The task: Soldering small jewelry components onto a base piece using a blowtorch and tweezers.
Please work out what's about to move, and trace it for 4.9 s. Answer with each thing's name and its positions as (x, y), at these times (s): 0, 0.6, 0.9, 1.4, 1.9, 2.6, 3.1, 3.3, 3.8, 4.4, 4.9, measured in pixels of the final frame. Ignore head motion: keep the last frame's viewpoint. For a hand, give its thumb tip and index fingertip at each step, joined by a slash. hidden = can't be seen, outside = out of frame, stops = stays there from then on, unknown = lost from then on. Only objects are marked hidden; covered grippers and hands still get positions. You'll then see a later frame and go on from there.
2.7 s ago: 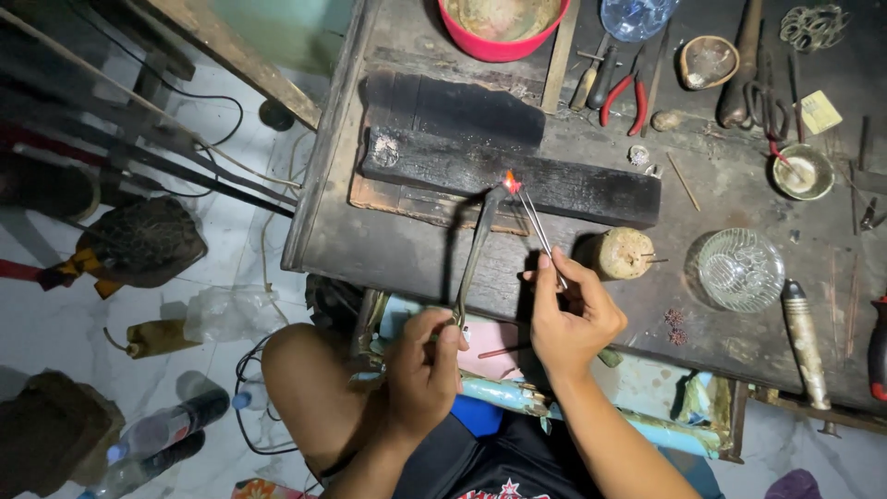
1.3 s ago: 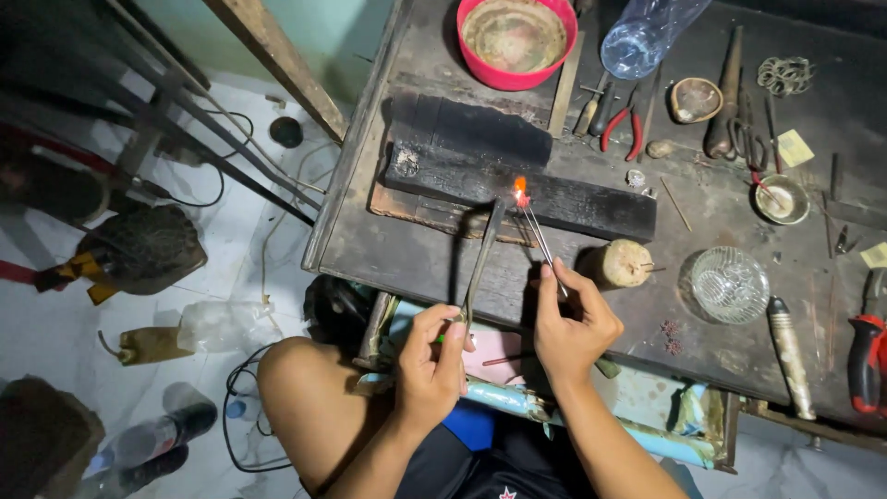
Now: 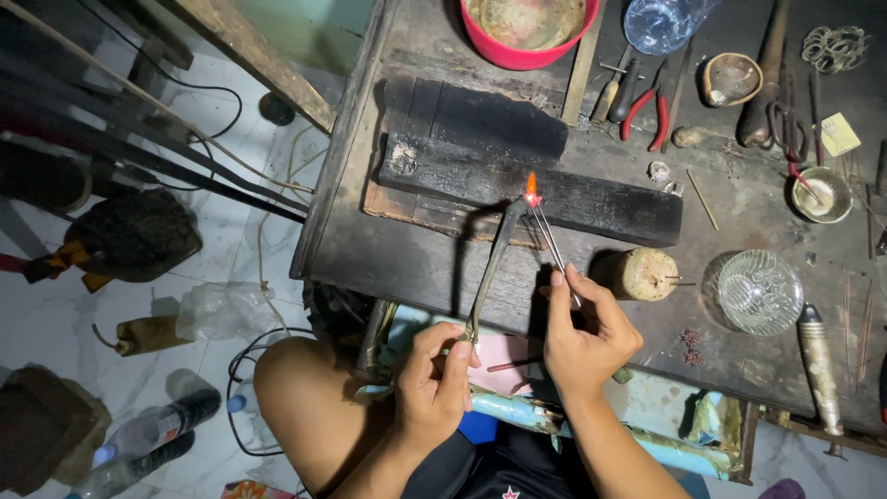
metal blowtorch: (489, 273) (490, 273) (490, 272) (487, 276) (483, 297) (492, 319) (486, 274) (484, 267) (487, 266) (486, 264) (487, 271)
metal tweezers: (554, 254) (555, 253) (555, 254) (557, 253) (564, 279) (568, 275) (560, 257) stops
right hand: (563, 275)/(570, 270) (564, 274)/(569, 269) (562, 274)/(569, 269) (566, 276)/(573, 271) (572, 300)/(579, 292) (575, 292)/(582, 288) (569, 279)/(574, 274) stops

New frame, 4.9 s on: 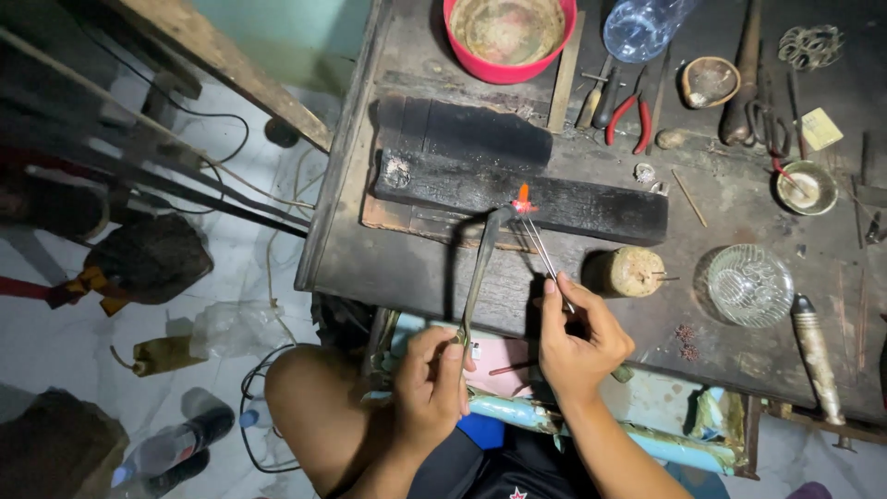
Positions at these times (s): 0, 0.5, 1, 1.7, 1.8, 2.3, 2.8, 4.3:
metal blowtorch: (477, 277) (15, 334) (321, 149) (341, 79) stops
metal tweezers: (546, 261) (613, 358) (743, 439) (635, 426) (572, 406) (580, 271) (477, 268) (485, 190)
ribbed clear glass bowl: (750, 286) (750, 286) (750, 286) (750, 286) (750, 286) (750, 286) (746, 310) (535, 331)
left hand: (454, 355)/(455, 337) (107, 334)/(88, 319) (312, 135)/(314, 135) (439, 402)/(448, 386) (551, 446)/(558, 415) (549, 291)/(565, 279) (456, 272)/(463, 266) (462, 185)/(471, 188)
right hand: (556, 284)/(560, 280) (614, 370)/(623, 362) (742, 455)/(748, 456) (634, 444)/(649, 472) (604, 446)/(614, 470) (729, 328)/(816, 287) (722, 329)/(811, 294) (523, 377)/(561, 314)

